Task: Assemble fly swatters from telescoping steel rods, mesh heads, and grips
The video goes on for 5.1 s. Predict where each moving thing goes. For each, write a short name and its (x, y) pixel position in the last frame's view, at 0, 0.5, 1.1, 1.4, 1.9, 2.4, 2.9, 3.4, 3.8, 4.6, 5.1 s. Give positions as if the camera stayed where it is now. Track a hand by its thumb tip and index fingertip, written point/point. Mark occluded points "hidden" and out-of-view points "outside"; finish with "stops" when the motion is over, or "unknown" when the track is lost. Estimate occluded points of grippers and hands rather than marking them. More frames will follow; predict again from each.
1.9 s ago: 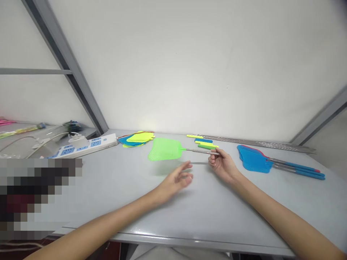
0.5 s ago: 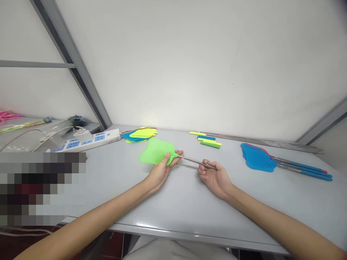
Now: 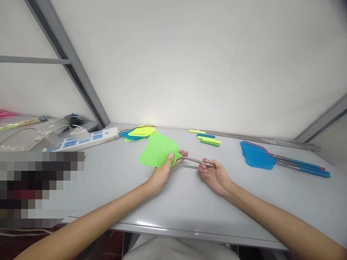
green mesh swatter head on steel rod: (162, 152) (159, 149) (152, 149) (150, 149) (150, 146) (148, 150) (144, 156) (130, 155) (131, 153) (130, 153) (116, 152)
green handle grip: (210, 143) (210, 143) (210, 143) (210, 143) (210, 143) (210, 143) (210, 143) (210, 143) (205, 148) (203, 154) (201, 152)
left hand: (175, 154)/(184, 151) (171, 150)/(180, 147) (175, 153)/(179, 147) (176, 152)/(181, 149) (173, 151)/(179, 152) (176, 153)/(182, 155) (185, 163)/(190, 162) (175, 153)/(182, 156) (177, 155)/(183, 157) (174, 151)/(181, 152) (164, 145)/(171, 146)
right hand: (208, 163)/(208, 163) (207, 159)/(205, 160) (204, 156)/(199, 167) (203, 156)/(199, 169) (201, 157)/(196, 167) (202, 157)/(196, 169) (199, 162)/(193, 169) (218, 144)/(216, 140) (216, 146)/(212, 144) (208, 152)/(202, 152) (213, 147)/(207, 149)

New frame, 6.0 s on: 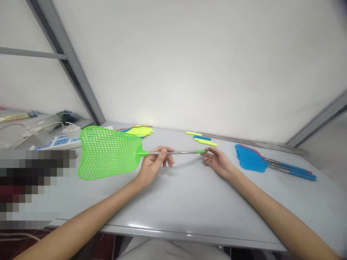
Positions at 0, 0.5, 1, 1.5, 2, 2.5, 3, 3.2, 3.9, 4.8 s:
green mesh swatter head on steel rod: (114, 152) (123, 157) (107, 182) (106, 157) (148, 119) (193, 97) (205, 105) (211, 108) (214, 114) (213, 117)
green handle grip: (201, 152) (194, 154) (188, 162) (184, 168) (188, 174) (196, 162) (197, 163) (198, 165) (200, 168) (200, 169)
left hand: (166, 151)/(174, 152) (171, 155)/(178, 154) (178, 163)/(183, 160) (173, 155)/(180, 161) (186, 146)/(192, 151) (202, 110)/(201, 117) (203, 111)/(205, 127) (206, 116)/(207, 132) (208, 125)/(209, 140) (208, 130)/(209, 144)
right hand: (211, 148)/(207, 150) (207, 151)/(201, 153) (202, 156)/(194, 161) (196, 168)/(189, 171) (186, 181)/(180, 183) (190, 166)/(190, 172) (187, 166)/(198, 176) (186, 168)/(198, 178) (186, 172)/(198, 181) (185, 173)/(198, 182)

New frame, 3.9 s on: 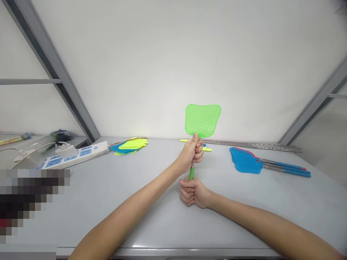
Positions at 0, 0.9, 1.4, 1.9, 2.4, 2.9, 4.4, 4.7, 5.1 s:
green mesh swatter head on steel rod: (202, 122) (202, 125) (195, 125) (182, 124) (156, 132) (153, 135) (157, 138) stops
green handle grip: (191, 176) (191, 178) (189, 179) (187, 181) (182, 184) (186, 185) (185, 187) (184, 186) (185, 184)
left hand: (196, 134)/(199, 148) (197, 138)/(200, 151) (191, 139)/(195, 152) (180, 141)/(186, 155) (165, 147)/(173, 157) (165, 146)/(171, 154) (168, 148)/(173, 156) stops
right hand: (180, 182)/(194, 190) (180, 183)/(194, 191) (179, 187)/(193, 193) (177, 189)/(190, 194) (175, 188)/(184, 198) (181, 175)/(179, 190) (179, 179)/(179, 193) (177, 183)/(179, 193) (177, 183)/(179, 192)

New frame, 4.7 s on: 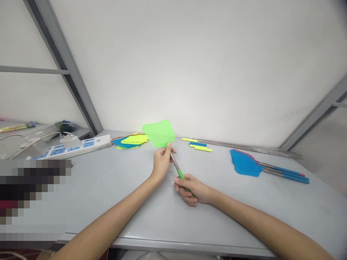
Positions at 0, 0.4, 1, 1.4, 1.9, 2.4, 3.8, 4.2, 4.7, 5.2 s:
green mesh swatter head on steel rod: (161, 135) (160, 136) (160, 137) (162, 136) (165, 137) (167, 139) (152, 150) stops
green handle grip: (184, 183) (185, 181) (187, 185) (188, 181) (188, 185) (188, 187) (190, 188) (189, 190) (183, 184) (190, 186)
left hand: (173, 145)/(177, 154) (172, 145)/(176, 154) (173, 147)/(176, 155) (174, 149)/(180, 154) (177, 151)/(181, 157) (177, 152)/(182, 158) (168, 152)/(166, 157) (168, 154)/(165, 157) unknown
right hand: (178, 180)/(179, 189) (178, 179)/(179, 188) (177, 178)/(177, 187) (180, 175)/(183, 183) (178, 177)/(180, 185) (179, 175)/(179, 186) (180, 179)/(176, 190) (178, 180)/(175, 193) (177, 181)/(175, 193) (179, 178)/(174, 189)

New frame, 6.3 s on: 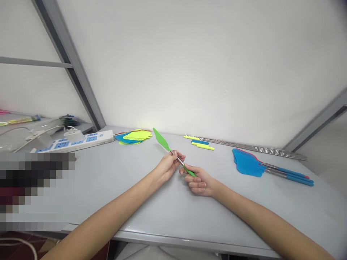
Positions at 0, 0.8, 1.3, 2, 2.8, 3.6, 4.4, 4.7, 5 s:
green mesh swatter head on steel rod: (162, 141) (163, 138) (164, 136) (166, 130) (173, 137) (256, 151) (251, 163) stops
green handle grip: (191, 173) (190, 177) (191, 179) (192, 179) hidden (304, 175) (303, 176) (297, 176) (297, 176)
left hand: (179, 153)/(179, 154) (179, 151)/(180, 153) (180, 150)/(181, 152) (182, 148)/(184, 150) (195, 160)/(197, 152) (173, 167)/(175, 166) (174, 169)/(177, 171) (173, 169)/(177, 172) (167, 162)/(171, 163)
right hand: (186, 166)/(183, 172) (185, 167)/(179, 177) (185, 167)/(178, 176) (185, 166)/(178, 177) (198, 160)/(192, 159) (275, 165)/(264, 160) (277, 167)/(266, 162) (269, 158)/(262, 153) (236, 156)/(234, 153)

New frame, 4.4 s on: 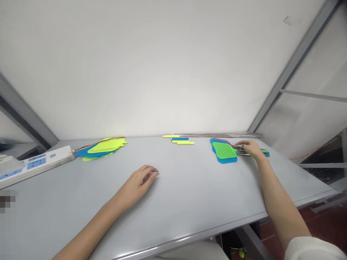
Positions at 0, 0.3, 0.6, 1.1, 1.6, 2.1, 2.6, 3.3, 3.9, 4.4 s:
yellow handle grip: (186, 143) (186, 143) (186, 143) (186, 143) (186, 143) (186, 143) (186, 143) (189, 148) (197, 151) (197, 151)
bare steel rod: hidden hidden hidden hidden hidden hidden hidden (205, 137) (207, 131) (207, 127)
left hand: (156, 175)/(160, 175) (155, 174)/(161, 176) (147, 170)/(153, 169) (126, 154)/(126, 150) (123, 154)/(122, 149) stops
right hand: (245, 148)/(237, 146) (238, 142)/(233, 139) (213, 147)/(211, 144) (208, 151)/(205, 149) (201, 145)/(198, 143) (195, 138)/(195, 138) unknown

